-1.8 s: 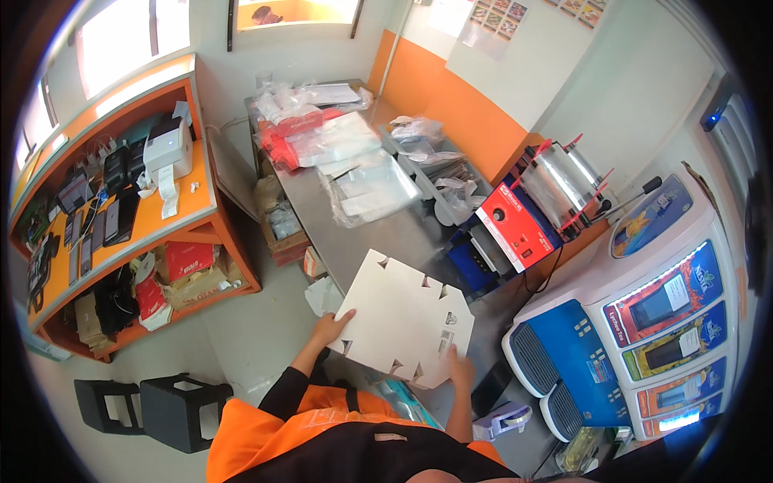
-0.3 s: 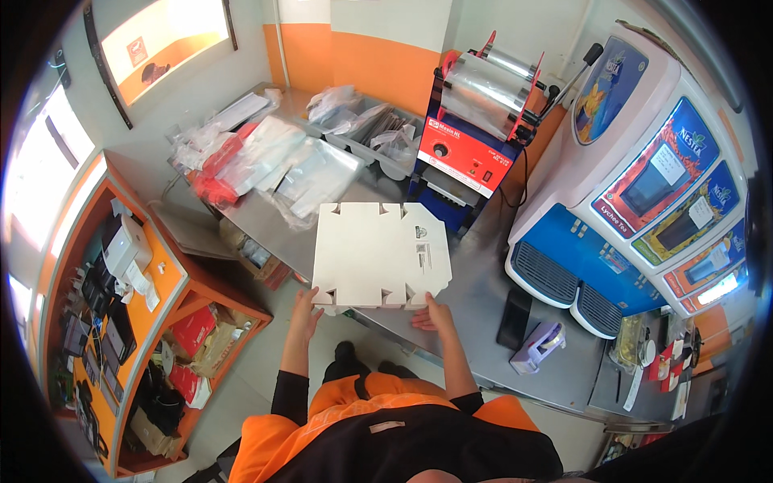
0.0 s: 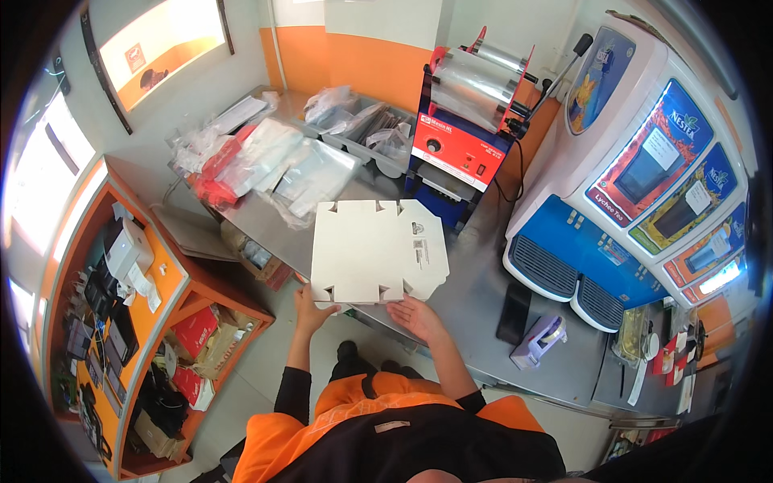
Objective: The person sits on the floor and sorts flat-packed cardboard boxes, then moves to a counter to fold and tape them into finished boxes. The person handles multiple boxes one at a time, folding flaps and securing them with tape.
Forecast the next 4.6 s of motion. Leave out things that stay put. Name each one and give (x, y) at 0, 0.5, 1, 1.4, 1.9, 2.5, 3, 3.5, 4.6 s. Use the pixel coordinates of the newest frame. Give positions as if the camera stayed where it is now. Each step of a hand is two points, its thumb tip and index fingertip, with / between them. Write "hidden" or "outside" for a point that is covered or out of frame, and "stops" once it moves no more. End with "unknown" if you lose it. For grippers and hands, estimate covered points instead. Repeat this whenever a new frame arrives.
flat white die-cut cardboard box: (378, 251) (374, 247) (379, 250) (408, 300) (427, 326) (419, 304) (458, 320) (440, 302) (438, 304)
flat white die-cut cardboard box: hidden hidden (367, 252) (359, 242) (363, 254) (335, 279) (342, 269) (344, 255) (349, 248)
left hand: (333, 305)/(309, 282) (323, 283)/(307, 263) (331, 291)/(327, 290) (315, 303)/(308, 301) (315, 288)/(324, 299) (325, 333)/(342, 333) (327, 314)/(342, 311) (356, 316)/(352, 325) (371, 313)/(374, 292)
right hand: (404, 294)/(393, 301) (370, 295)/(360, 301) (357, 284)/(344, 290) (413, 353)/(417, 348) (442, 380)/(444, 375) (447, 350)/(446, 342) (480, 369)/(477, 360) (469, 344)/(478, 346) (465, 352)/(486, 345)

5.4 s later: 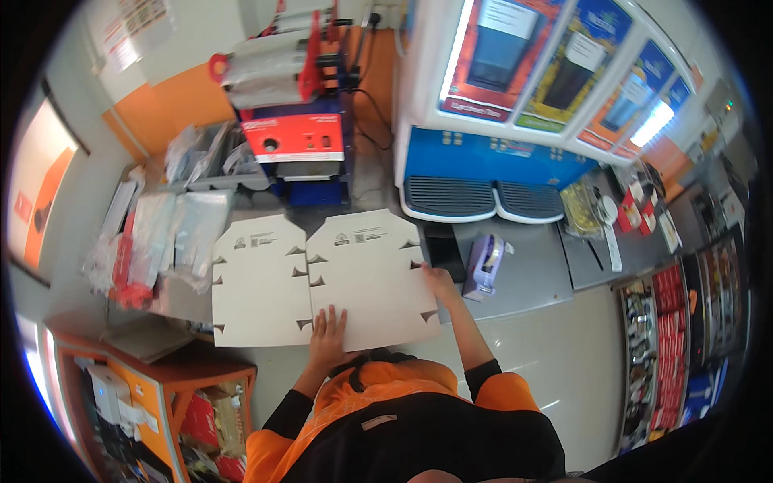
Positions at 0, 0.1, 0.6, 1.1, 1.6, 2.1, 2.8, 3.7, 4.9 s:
flat white die-cut cardboard box: (371, 279) (367, 279) (355, 264) (367, 279) (368, 278) (365, 279) (386, 273) stops
flat white die-cut cardboard box: (261, 281) (261, 281) (261, 281) (261, 281) (259, 280) (257, 284) (257, 284) (267, 283) (277, 277)
left hand: (356, 349)/(344, 312) (348, 348)/(338, 310) (323, 333)/(320, 305) (344, 347)/(336, 316) (266, 333)/(262, 338) (330, 337)/(331, 337) (350, 328)/(348, 329) (292, 331)/(285, 328) (350, 341)/(337, 305)
right hand: (420, 268)/(423, 277) (424, 262)/(418, 271) (386, 304)/(389, 283) (415, 284)/(418, 279) (407, 293)/(420, 270) (409, 292)/(421, 269) (431, 290)/(444, 270) (388, 335)/(386, 302) (402, 333)/(389, 307)

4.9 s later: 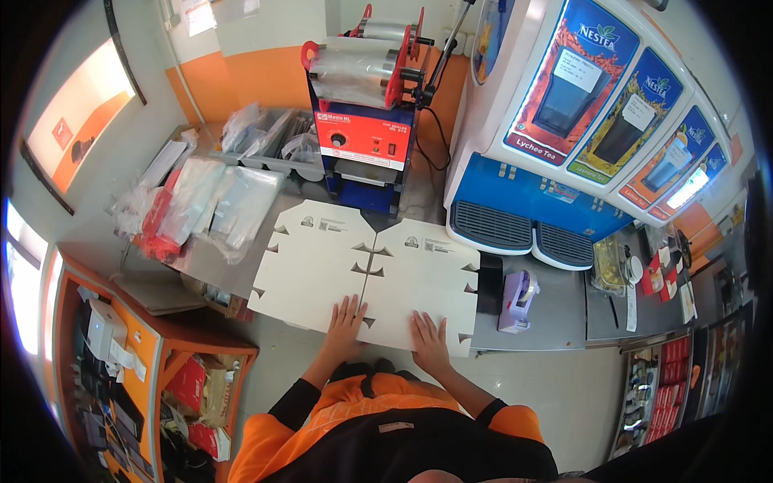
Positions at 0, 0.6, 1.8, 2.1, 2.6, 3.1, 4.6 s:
flat white die-cut cardboard box: (419, 287) (419, 287) (419, 287) (419, 287) (420, 286) (420, 284) (349, 331)
left hand: (367, 343)/(364, 306) (365, 344)/(371, 314) (367, 345)/(366, 311) (374, 351)/(366, 306) (380, 338)/(364, 300) (377, 330)/(364, 298) (271, 352)/(280, 340)
right hand: (418, 347)/(413, 319) (414, 347)/(407, 320) (408, 348)/(405, 320) (395, 352)/(403, 318) (453, 324)/(474, 318) (458, 322)/(475, 325) (405, 389)/(409, 386)

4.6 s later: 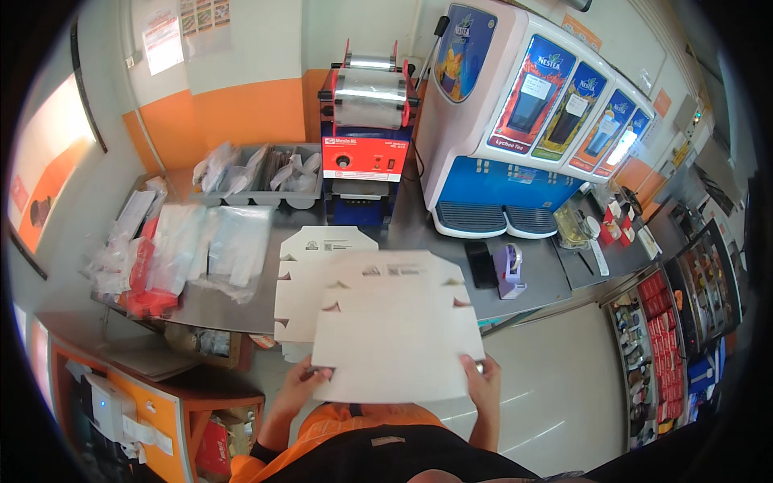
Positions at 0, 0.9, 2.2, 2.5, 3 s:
flat white die-cut cardboard box: (394, 326) (330, 287) (348, 320) (343, 320) (344, 358)
left hand: (326, 370)/(328, 358) (284, 314)/(266, 310) (326, 372)/(327, 370) (335, 365)/(333, 358) (348, 406)/(345, 403)
right hand: (462, 356)/(461, 355) (375, 317)/(394, 318) (398, 318)/(384, 330) (391, 318)/(377, 330) (379, 330)/(365, 339)

